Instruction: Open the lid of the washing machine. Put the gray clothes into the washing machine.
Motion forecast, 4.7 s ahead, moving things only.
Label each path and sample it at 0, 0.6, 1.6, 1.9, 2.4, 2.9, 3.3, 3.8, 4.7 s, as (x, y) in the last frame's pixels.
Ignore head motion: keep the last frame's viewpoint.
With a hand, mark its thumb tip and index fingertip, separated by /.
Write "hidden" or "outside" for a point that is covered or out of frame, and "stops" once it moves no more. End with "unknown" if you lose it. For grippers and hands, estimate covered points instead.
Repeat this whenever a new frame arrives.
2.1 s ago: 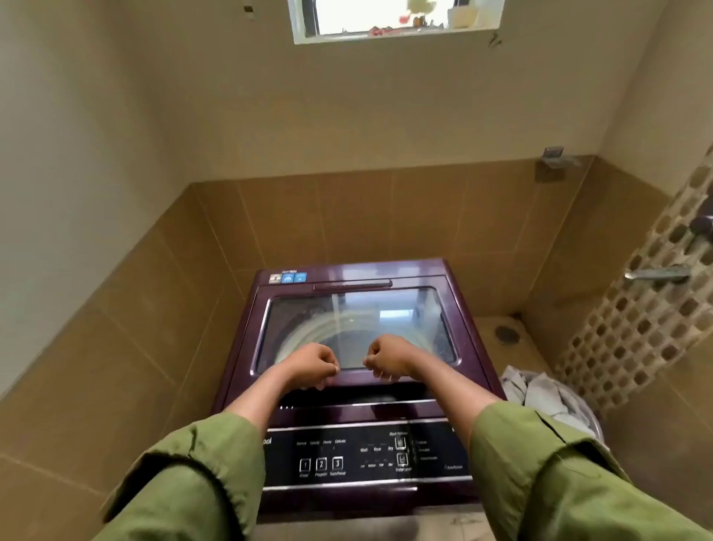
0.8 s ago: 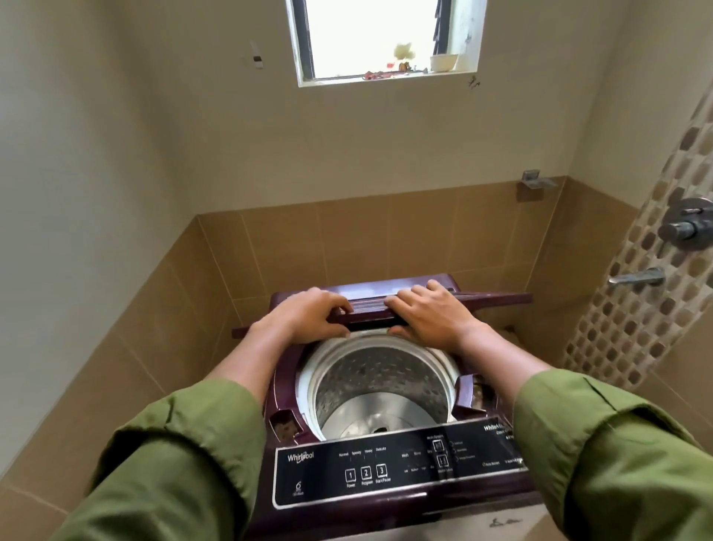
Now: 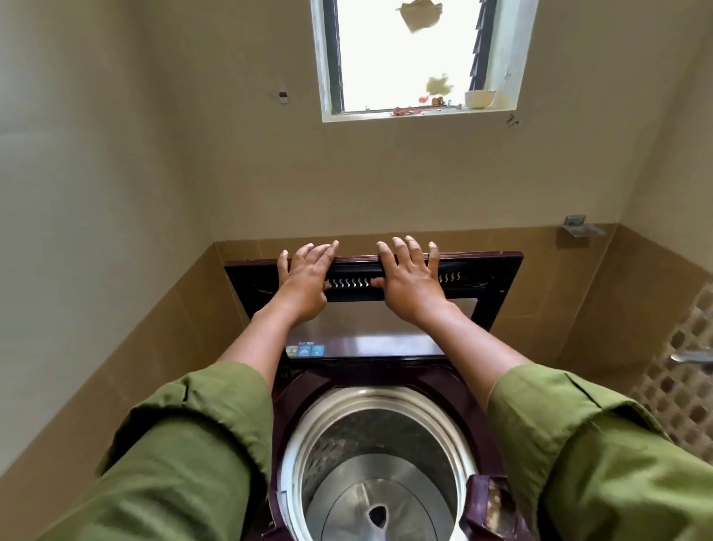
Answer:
washing machine lid with glass window: (370, 316) (371, 310) (374, 314) (372, 310) (364, 297) stops
left hand: (316, 283)/(332, 238) (322, 256)/(340, 219) (325, 248)/(344, 216) (332, 257)/(340, 217) (390, 292)/(385, 277) (504, 393)/(486, 375) (630, 503)/(594, 468) outside/(678, 516) outside/(572, 532)
right hand: (376, 273)/(383, 239) (377, 244)/(385, 218) (375, 240)/(384, 214) (381, 264)/(390, 224) (432, 316)/(446, 284) (554, 418)/(555, 384) (690, 535)/(688, 491) outside outside

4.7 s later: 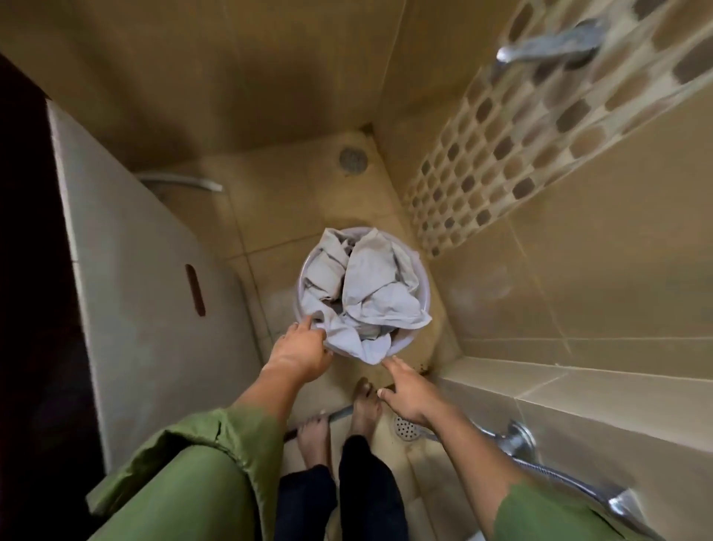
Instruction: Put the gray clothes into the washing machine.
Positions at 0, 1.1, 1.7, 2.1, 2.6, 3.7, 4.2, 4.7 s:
large light gray cloth: (362, 290) (358, 289) (370, 293) (377, 302) (440, 288) (626, 360) hidden hidden
left hand: (327, 347)/(323, 331) (362, 357)/(366, 348) (320, 285)/(325, 297) (340, 221)/(345, 232) unknown
right hand: (379, 388)/(383, 354) (414, 301)/(405, 303) (433, 272)/(422, 283) (488, 177)/(502, 191) unknown

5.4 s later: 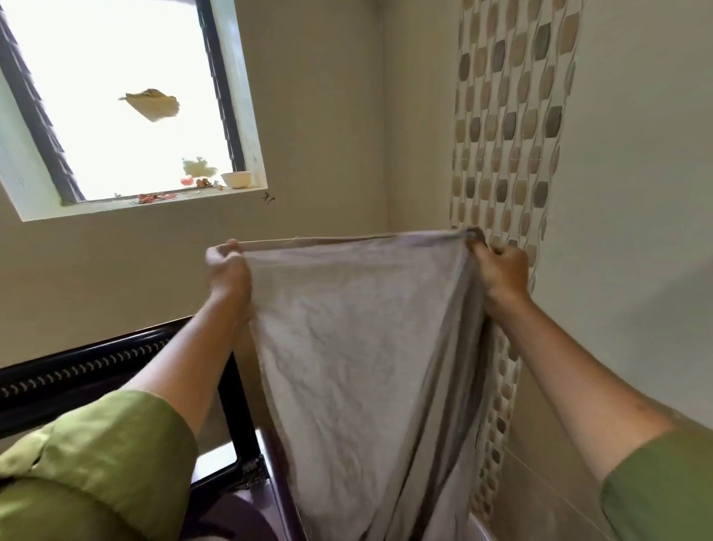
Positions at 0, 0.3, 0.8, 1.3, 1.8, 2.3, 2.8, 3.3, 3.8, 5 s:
large light gray cloth: (368, 385) (393, 411) (393, 407) (372, 384) (375, 383) (375, 391) (359, 388) (376, 404) (372, 394) (398, 403)
left hand: (235, 248)/(240, 245) (401, 278)/(397, 274) (380, 269)/(381, 282) (329, 215)/(336, 225) (302, 263)/(300, 252) (371, 257)/(371, 263) (294, 240)/(303, 239) (376, 267)/(376, 265) (355, 210)/(353, 216) (389, 223)/(384, 234)
right hand: (467, 243)/(480, 262) (387, 239)/(389, 263) (399, 313)/(396, 299) (430, 375)/(432, 383) (456, 254)/(449, 273) (375, 291)/(377, 274) (444, 341)/(442, 353) (366, 228)/(365, 234) (406, 364)/(403, 359) (401, 332)/(398, 326)

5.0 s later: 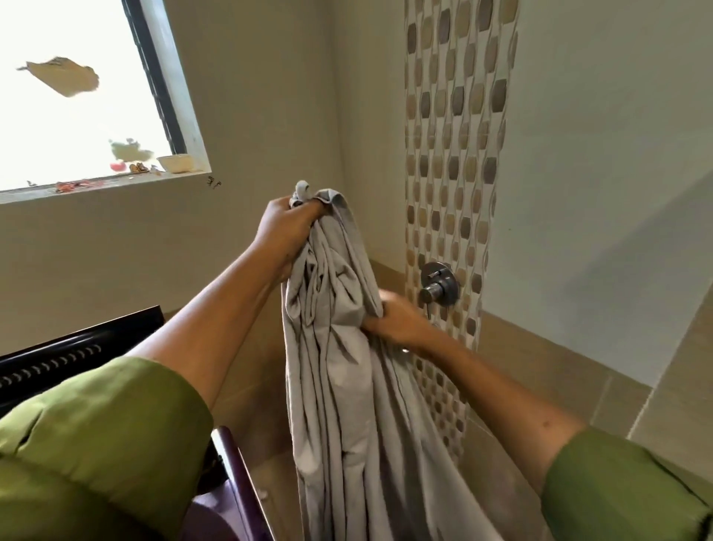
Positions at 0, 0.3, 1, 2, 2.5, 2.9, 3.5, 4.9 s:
large light gray cloth: (351, 390) (341, 383) (356, 385) (332, 369) (338, 358) (346, 364) (298, 332) (73, 475)
left hand: (332, 202)/(327, 214) (269, 199)/(265, 211) (346, 247)/(342, 250) (302, 234)/(300, 240) (255, 211)/(253, 219) (329, 240)/(333, 227) (299, 158)/(308, 151) outside
right hand: (353, 317)/(351, 311) (455, 337)/(453, 345) (350, 219)/(346, 221) (387, 266)/(388, 282) (476, 307)/(471, 316) (357, 212)/(339, 199) (243, 422)/(248, 389) (96, 381)/(95, 396)

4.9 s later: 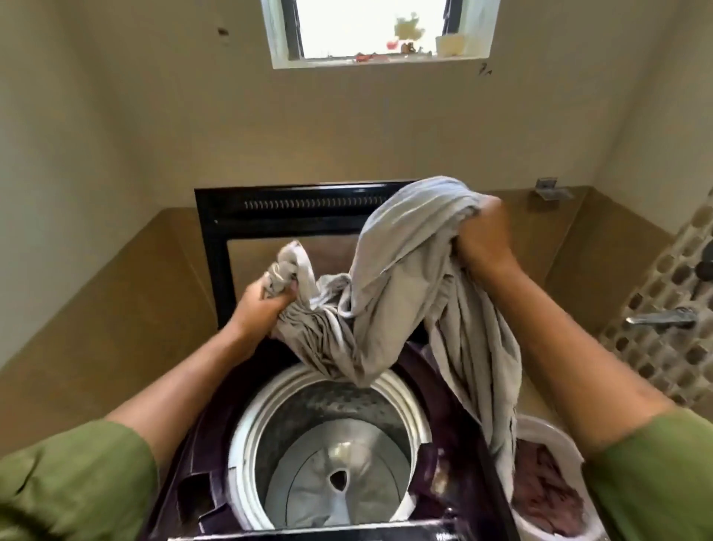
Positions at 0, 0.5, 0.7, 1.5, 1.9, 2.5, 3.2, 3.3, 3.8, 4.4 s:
large light gray cloth: (401, 279) (304, 394) (287, 382) (294, 418) (310, 421) (324, 427) (331, 347) (326, 347) (332, 411) (275, 465)
left hand: (298, 297)/(299, 293) (310, 366)/(307, 326) (284, 349)/(288, 339) (276, 416)/(292, 394) (268, 487)/(292, 449) (267, 434)/(285, 418) (289, 391)/(313, 365) (282, 403)/(305, 377) (370, 507)/(375, 494) (252, 431)/(255, 414)
right hand: (443, 216)/(435, 228) (305, 343)/(310, 329) (329, 387)/(320, 338) (306, 412)/(298, 369) (377, 398)/(384, 391) (400, 438)/(396, 404) (481, 300)/(489, 291) (458, 303)/(466, 296) (351, 349)/(343, 339) (296, 439)/(297, 427)

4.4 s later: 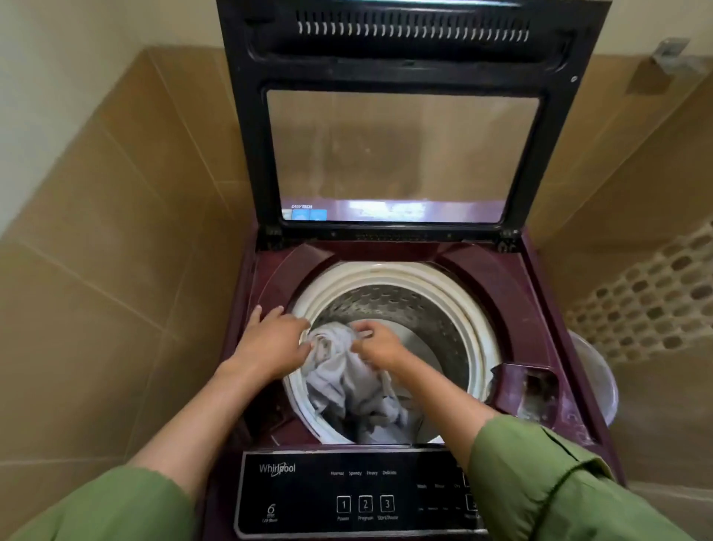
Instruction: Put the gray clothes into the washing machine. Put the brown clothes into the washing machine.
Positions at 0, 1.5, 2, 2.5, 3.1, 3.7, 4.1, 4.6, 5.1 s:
large light gray cloth: (348, 379) (340, 385) (341, 386) (342, 387) (355, 363) stops
left hand: (311, 340)/(309, 321) (300, 324)/(296, 320) (305, 324)/(305, 315) (303, 326)/(299, 315) (305, 328)/(303, 319) (452, 397)/(449, 378) (654, 455)/(663, 424) outside (656, 404)/(651, 413)
right hand: (358, 348)/(355, 335) (322, 366)/(332, 349) unknown

